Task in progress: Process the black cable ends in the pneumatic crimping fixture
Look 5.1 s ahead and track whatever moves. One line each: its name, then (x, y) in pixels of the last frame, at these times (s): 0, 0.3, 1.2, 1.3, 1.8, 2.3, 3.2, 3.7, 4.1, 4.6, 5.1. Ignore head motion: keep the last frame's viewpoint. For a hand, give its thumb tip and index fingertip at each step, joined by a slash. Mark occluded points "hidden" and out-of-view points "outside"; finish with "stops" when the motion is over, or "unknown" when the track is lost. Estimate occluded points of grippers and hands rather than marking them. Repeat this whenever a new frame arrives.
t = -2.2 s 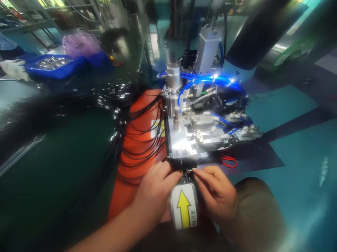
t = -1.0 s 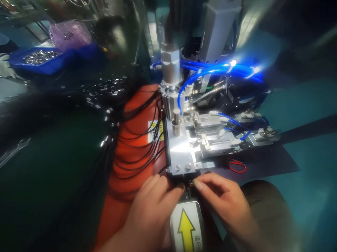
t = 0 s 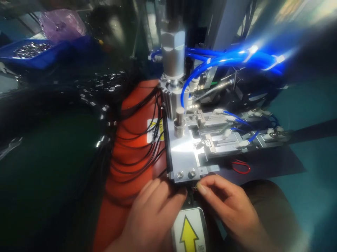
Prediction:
black cable: (193, 188) (186, 204) hidden outside outside hidden hidden hidden hidden hidden hidden
left hand: (181, 205)/(187, 195) (182, 208)/(187, 197) (181, 201)/(186, 198) (180, 201)/(187, 197) (180, 201)/(187, 196) (181, 200)/(187, 196) (180, 199)/(186, 195) (173, 201)/(184, 196) (166, 198)/(176, 197) (166, 201)/(174, 192) (168, 204)/(176, 190)
right hand: (200, 187)/(198, 193) (202, 196)/(192, 196) (194, 198)/(195, 199) (196, 196)/(197, 196) (200, 191)/(199, 194) (204, 192)/(199, 182) (202, 197)/(196, 191) (199, 187)/(197, 190) (198, 186)/(197, 191) (208, 190)/(204, 193) outside

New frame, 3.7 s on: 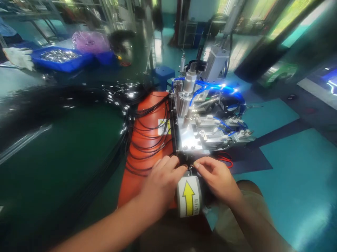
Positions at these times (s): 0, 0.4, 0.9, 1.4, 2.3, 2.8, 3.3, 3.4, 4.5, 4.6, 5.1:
black cable: (191, 167) (193, 167) (201, 182) (191, 198) (150, 218) (150, 218) (150, 218) (150, 218) hidden hidden hidden
black cable: hidden hidden hidden hidden hidden (119, 153) (118, 145) (128, 150) (190, 210) (204, 193) (200, 179)
left hand: (178, 173)/(185, 171) (172, 172)/(179, 172) (173, 172)/(177, 170) (174, 173)/(180, 168) (169, 176)/(172, 181) (118, 166)/(109, 165) (123, 149)/(122, 141) (135, 151)/(135, 145) (192, 220)/(191, 225) (198, 194)/(199, 195) (195, 185)/(195, 185)
right hand: (196, 163)/(194, 168) (196, 163)/(194, 168) (202, 163)/(199, 168) (194, 216)/(188, 215) (192, 232)/(182, 234) (190, 229)/(180, 232) (188, 234)/(177, 233) (185, 238)/(174, 224) (226, 212)/(223, 210) (219, 206)/(216, 200) (210, 185)/(206, 178)

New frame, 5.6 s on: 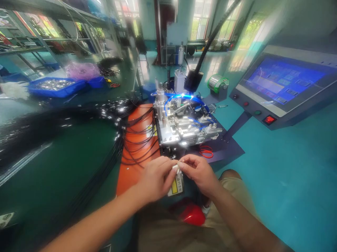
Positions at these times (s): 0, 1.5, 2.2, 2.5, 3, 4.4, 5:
left hand: (176, 170)/(180, 166) (175, 167)/(174, 170) (175, 167)/(174, 170) (175, 167)/(174, 170) (175, 167)/(174, 171) (174, 165)/(176, 166) (175, 167)/(176, 168)
right hand: (179, 164)/(179, 165) (187, 165)/(183, 155) (188, 166)/(182, 157) (188, 167)/(183, 156) (187, 169)/(183, 157) (184, 158)/(182, 161) (185, 160)/(184, 162)

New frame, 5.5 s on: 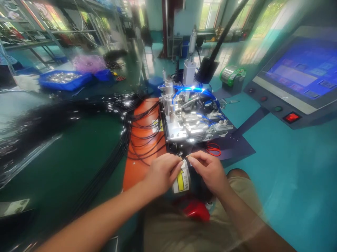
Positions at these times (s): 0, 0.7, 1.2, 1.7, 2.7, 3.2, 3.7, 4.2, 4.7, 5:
left hand: (181, 165)/(183, 167) (181, 165)/(182, 167) (181, 162)/(180, 168) (180, 163)/(179, 170) (180, 163)/(179, 169) (179, 163)/(177, 171) (177, 165)/(180, 170) (177, 165)/(181, 169) (177, 165)/(177, 172) (180, 164)/(179, 164)
right hand: (190, 158)/(188, 160) (189, 156)/(187, 160) (188, 155)/(186, 159) (186, 154)/(184, 157) (186, 155)/(186, 157) (184, 155)/(184, 156) (184, 157)/(186, 161) (188, 159)/(189, 162) (182, 155)/(183, 158) (185, 154)/(186, 159)

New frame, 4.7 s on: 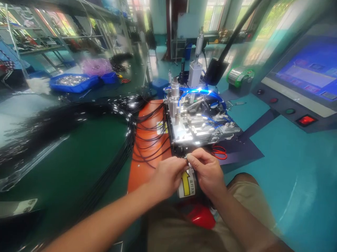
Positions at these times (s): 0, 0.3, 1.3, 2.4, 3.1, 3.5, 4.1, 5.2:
left hand: (183, 169)/(183, 176) (186, 167)/(185, 168) (183, 162)/(185, 162) (184, 164)/(188, 162) (184, 163)/(186, 162) (183, 163)/(186, 162) (178, 158)/(183, 157) (177, 157)/(182, 158)
right hand: (188, 158)/(190, 161) (192, 157)/(193, 162) (195, 152)/(195, 159) (188, 155)/(190, 159) (194, 153)/(192, 157) (192, 151)/(193, 158) stops

